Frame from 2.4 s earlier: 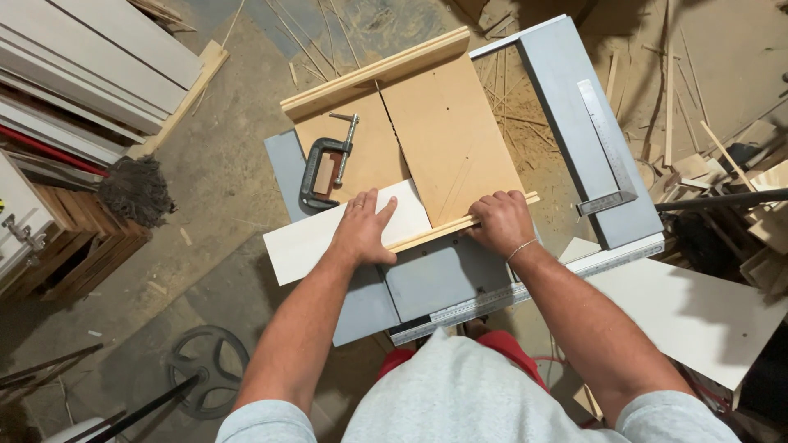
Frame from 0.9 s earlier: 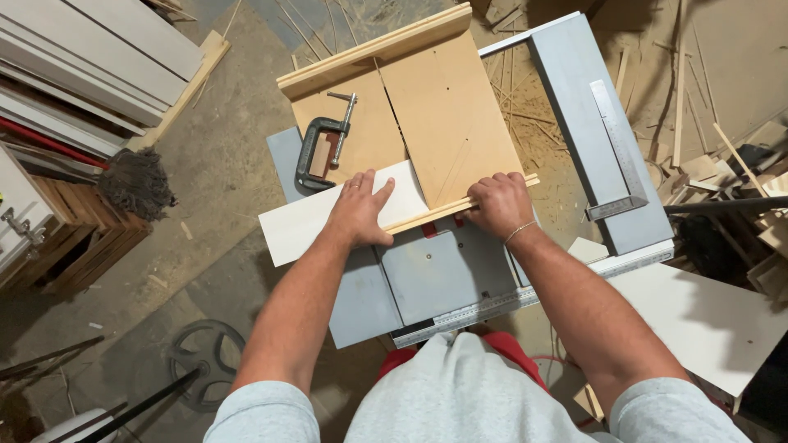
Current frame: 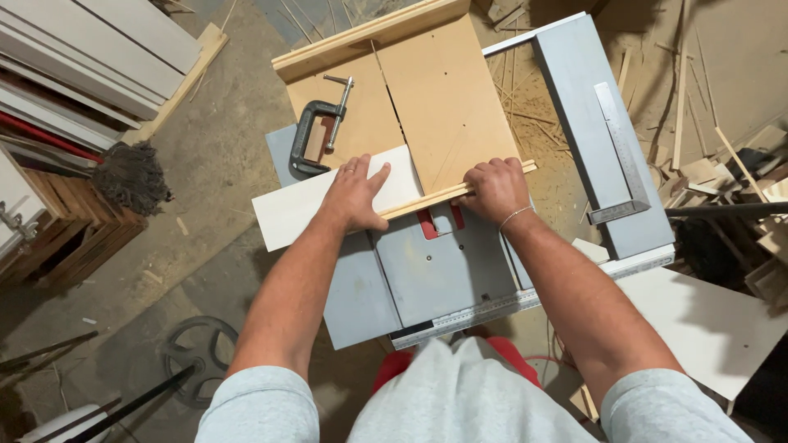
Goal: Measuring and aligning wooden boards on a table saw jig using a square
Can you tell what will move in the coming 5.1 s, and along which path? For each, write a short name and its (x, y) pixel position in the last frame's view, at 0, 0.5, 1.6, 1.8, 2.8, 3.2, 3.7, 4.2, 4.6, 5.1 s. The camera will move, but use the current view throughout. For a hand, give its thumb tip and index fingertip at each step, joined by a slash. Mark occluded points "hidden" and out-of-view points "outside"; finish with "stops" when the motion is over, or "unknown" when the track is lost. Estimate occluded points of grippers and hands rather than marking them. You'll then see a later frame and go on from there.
wooden crosscut sled: (399, 113) (399, 120) (432, 219) (430, 227) (436, 220) stops
white rectangular board: (336, 198) (335, 201) (367, 309) (367, 306) (371, 297) (368, 303) (369, 304) (372, 305) (367, 302) (360, 308)
left hand: (386, 229)/(388, 168) (387, 230)/(387, 168) (423, 347)/(421, 276) (422, 343)/(421, 273) (421, 337)/(419, 268) (429, 342)/(421, 267) (427, 296)/(418, 260) (435, 278)/(418, 258) (428, 270)/(409, 265) (394, 271)/(381, 278)
right hand: (461, 202)/(470, 186) (463, 198)/(470, 184) (499, 301)/(503, 288) (453, 379)/(461, 368) (368, 351)/(367, 342) (446, 348)/(444, 336) (480, 316)/(479, 294) (439, 279)/(450, 263) (430, 281)/(442, 277) (530, 234)/(526, 240)

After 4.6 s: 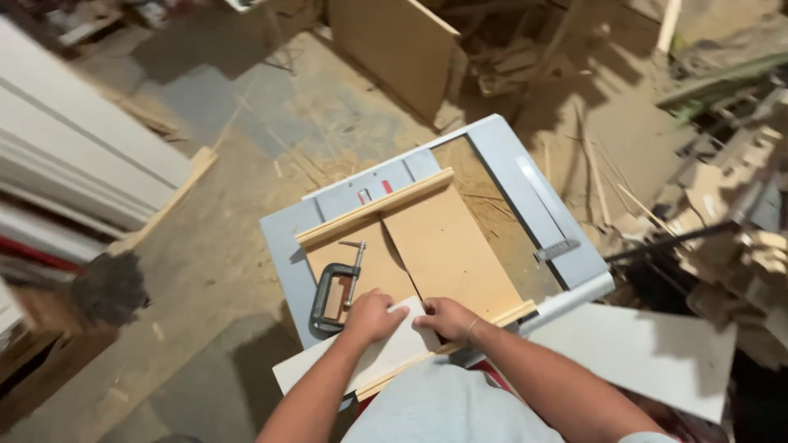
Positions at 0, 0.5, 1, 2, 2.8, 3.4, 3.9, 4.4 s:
white rectangular board: (357, 351) (352, 348) (358, 383) (367, 360) (379, 374) (377, 373) (376, 372) (385, 334)
metal try square: (550, 212) (550, 212) (559, 215) (556, 233) (417, 282) (408, 286) (406, 283) (405, 234)
left hand: (407, 310)/(391, 312) (378, 310)/(368, 321) (371, 332)/(361, 351) (360, 307)/(349, 336) (376, 324)/(370, 348) (385, 334)/(365, 349) (383, 330)/(363, 347) (381, 294)/(360, 311)
right hand: (411, 324)/(422, 321) (485, 271)/(484, 277) (570, 236)/(590, 244) (558, 258)/(552, 255) (458, 317)/(454, 307) (455, 322)/(449, 312) (454, 320)/(448, 309) (467, 274)/(459, 263)

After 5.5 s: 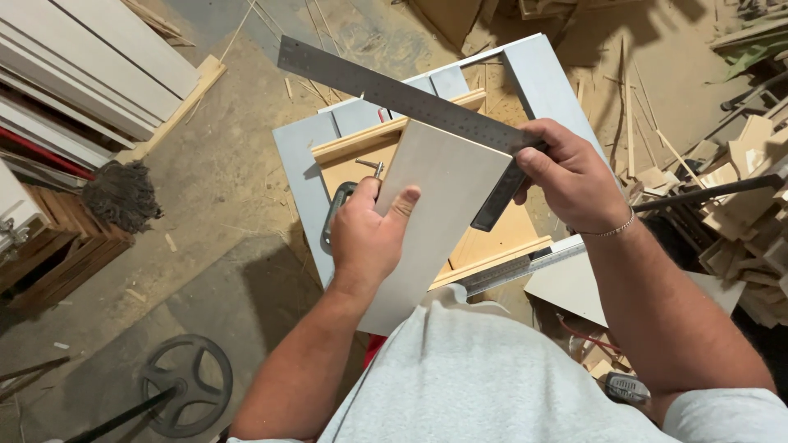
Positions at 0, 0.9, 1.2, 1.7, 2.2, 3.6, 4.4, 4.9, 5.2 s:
white rectangular board: (421, 224) (367, 280) (388, 289) (387, 290) (398, 290) (395, 288) (381, 290) stops
metal try square: (431, 113) (551, 188) (582, 142) (560, 230) (505, 252) (462, 225) stops
left hand: (416, 190)/(391, 202) (403, 236)/(390, 247) (439, 259)/(413, 253) (445, 263)/(422, 239) (442, 257)/(419, 206) (403, 244)/(379, 232) (403, 246)/(376, 229) (400, 245)/(377, 220) (398, 245)/(375, 227)
right hand: (522, 153)/(510, 139) (546, 244)/(548, 207) (562, 238)/(558, 194) (532, 194)/(540, 198) (480, 200)/(486, 214) (501, 249)/(478, 238) stops

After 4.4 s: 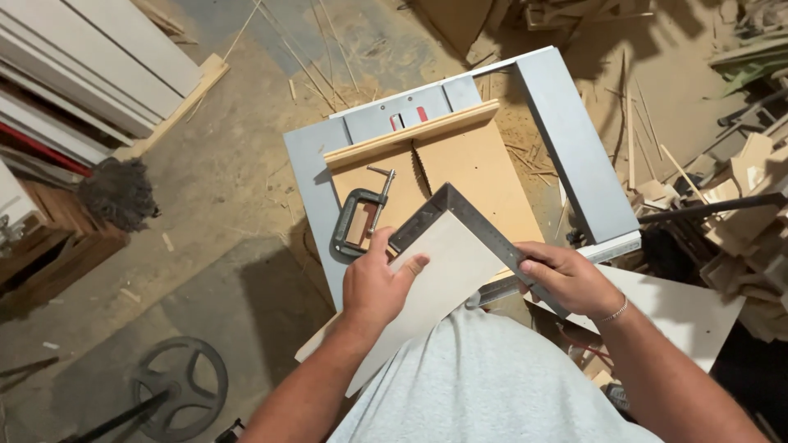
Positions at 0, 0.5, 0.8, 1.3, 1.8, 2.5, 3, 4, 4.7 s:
white rectangular board: (400, 299) (401, 298) (399, 299) (397, 296) (410, 294) (417, 294) (370, 252) (401, 212) (485, 201)
metal try square: (483, 230) (484, 228) (482, 230) (479, 233) (479, 232) (495, 231) (543, 187) (536, 164) (536, 164)
left hand: (425, 255)/(395, 237) (423, 255)/(397, 229) (419, 254)/(394, 234) (418, 251)/(395, 235) (414, 249)/(396, 236) (427, 251)/(401, 228) (349, 208)/(349, 227) (337, 203)/(350, 206) (409, 193)/(420, 200)
right hand: (522, 264)/(503, 251) (520, 265)/(500, 248) (519, 264)/(498, 249) (517, 261)/(497, 247) (520, 265)/(501, 249) (521, 263)/(500, 246) (542, 203)/(537, 201) (527, 211)/(513, 204) (578, 259)/(588, 176)

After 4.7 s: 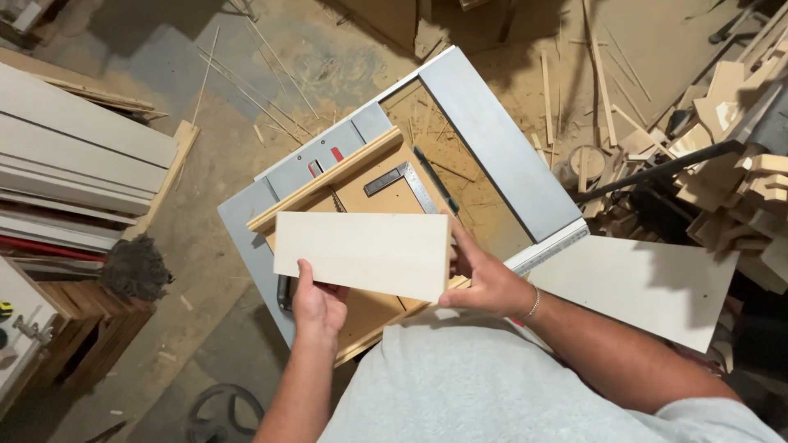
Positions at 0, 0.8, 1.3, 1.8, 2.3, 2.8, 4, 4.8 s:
white rectangular board: (361, 253) (377, 265) (331, 242) (329, 248) (302, 321) (299, 321) (304, 323) hidden
left hand: (298, 257)/(319, 255) (317, 266)/(339, 267) (255, 271)/(262, 249) (253, 277)/(265, 258) (180, 302)/(229, 304) (228, 308)/(219, 305) (233, 294)/(250, 297) unknown
right hand: (440, 304)/(443, 211) (455, 228)/(447, 212) (452, 255)/(436, 211) (457, 255)/(436, 221) (437, 274)/(449, 264) (428, 283)/(442, 275) (417, 286)/(418, 253) (740, 221)/(726, 227)

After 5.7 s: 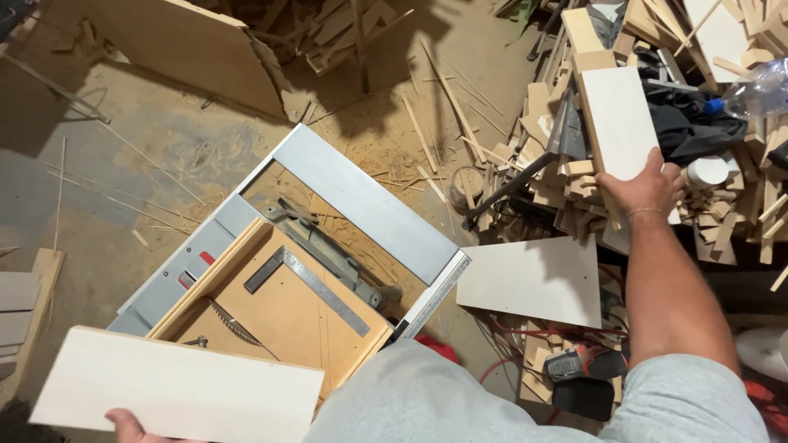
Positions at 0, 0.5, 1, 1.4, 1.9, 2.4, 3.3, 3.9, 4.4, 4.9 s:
white rectangular board: hidden (206, 381) (225, 371) (175, 414) outside outside outside outside stops
white rectangular board: (623, 133) (625, 130) (512, 163) (382, 246) (307, 295) (275, 364) (291, 384) (173, 429) outside outside
right hand: (599, 176)/(653, 152) (602, 177)/(655, 155) (503, 238)/(561, 182) (399, 308)/(382, 276) (323, 277)/(300, 275) (292, 360)/(276, 339) (309, 412)/(307, 373) outside/(239, 412) outside/(296, 422) outside

